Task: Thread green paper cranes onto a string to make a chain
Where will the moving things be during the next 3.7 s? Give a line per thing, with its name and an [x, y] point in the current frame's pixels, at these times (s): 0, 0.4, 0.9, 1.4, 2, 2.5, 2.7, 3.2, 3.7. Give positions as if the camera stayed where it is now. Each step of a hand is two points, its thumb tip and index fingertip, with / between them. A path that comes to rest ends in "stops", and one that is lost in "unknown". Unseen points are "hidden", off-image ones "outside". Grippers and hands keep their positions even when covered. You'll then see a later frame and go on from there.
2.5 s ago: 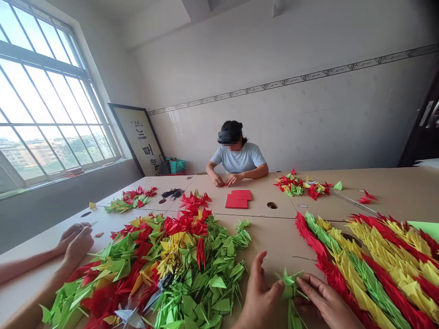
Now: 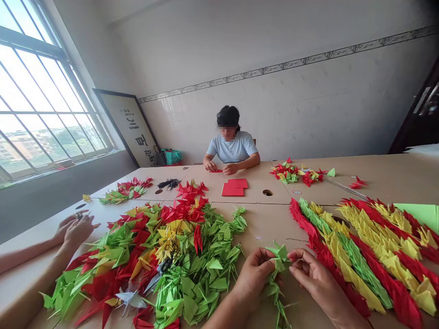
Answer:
string of green paper cranes: [277, 274] [277, 273] [278, 271] [288, 268] [284, 265] [285, 269] stops
left hand: [280, 260]/[274, 258] [282, 271]/[273, 258] [276, 267]/[271, 252] [275, 257]/[273, 261] [281, 260]/[275, 263] [283, 264]/[274, 270] [283, 266]/[274, 269] [279, 264]/[273, 268] [283, 266]/[274, 272]
right hand: [288, 266]/[289, 257] [288, 267]/[282, 256] [294, 258]/[293, 247] [287, 263]/[283, 252] [284, 262]/[285, 261] [280, 269]/[285, 271] stops

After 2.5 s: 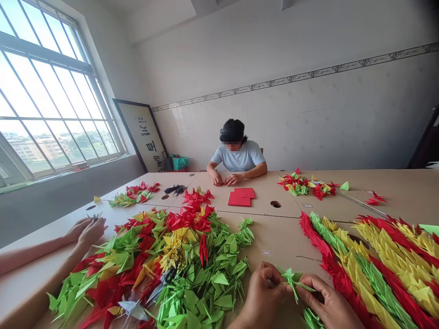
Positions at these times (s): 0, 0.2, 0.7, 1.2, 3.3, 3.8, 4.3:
string of green paper cranes: [297, 291] [298, 291] [298, 292] [298, 293] [292, 275] [293, 281] [288, 281]
left hand: [295, 284]/[285, 290] [295, 286]/[285, 290] [291, 284]/[284, 288] [295, 287]/[285, 293] [307, 299]/[294, 288] [300, 296]/[286, 283] [283, 270]/[279, 276]

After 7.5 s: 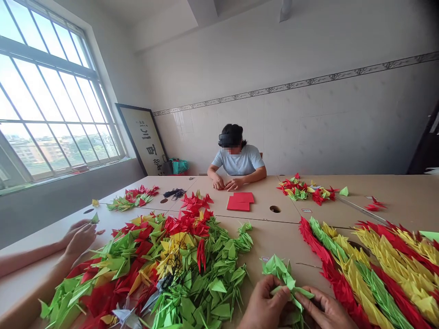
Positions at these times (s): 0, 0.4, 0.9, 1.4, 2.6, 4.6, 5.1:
left hand: [293, 289]/[283, 293] [306, 314]/[289, 293] [305, 326]/[297, 306] [296, 298]/[289, 288] [297, 293]/[290, 293] [294, 293]/[287, 298] [296, 295]/[289, 294]

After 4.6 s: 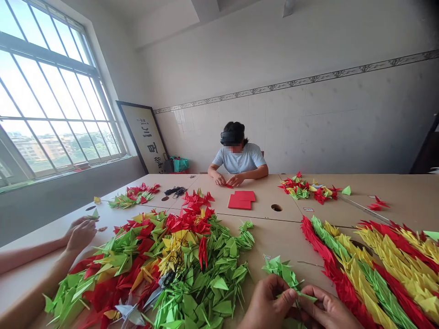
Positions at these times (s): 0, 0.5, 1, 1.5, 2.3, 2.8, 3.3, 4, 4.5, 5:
left hand: [297, 291]/[289, 296] [298, 293]/[291, 292] [300, 294]/[291, 296] [302, 295]/[290, 298] [306, 301]/[290, 292] [302, 299]/[291, 295] [303, 294]/[290, 297] [306, 305]/[290, 295] [296, 285]/[286, 290] [296, 286]/[284, 290]

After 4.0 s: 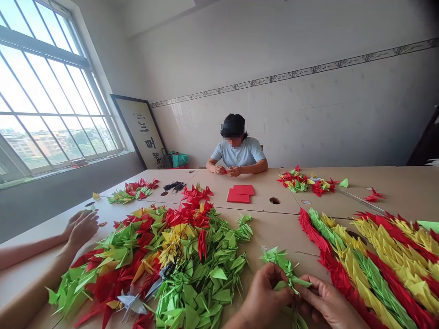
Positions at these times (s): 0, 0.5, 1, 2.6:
left hand: [301, 293]/[287, 283] [292, 274]/[282, 279] stops
right hand: [291, 287]/[292, 290] [292, 285]/[293, 273] [289, 291]/[290, 285] [290, 285]/[291, 288]

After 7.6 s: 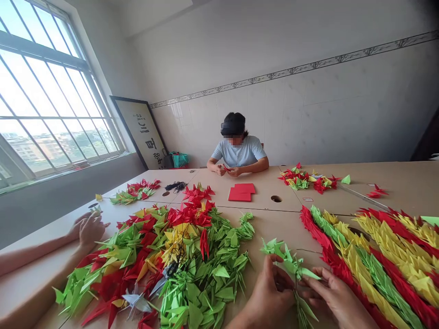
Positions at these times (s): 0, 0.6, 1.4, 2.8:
left hand: [295, 299]/[286, 266] [284, 281]/[280, 259] [304, 301]/[286, 256] [305, 291]/[287, 280]
right hand: [303, 277]/[304, 270] [293, 284]/[295, 286] [302, 272]/[304, 277] [294, 285]/[295, 289]

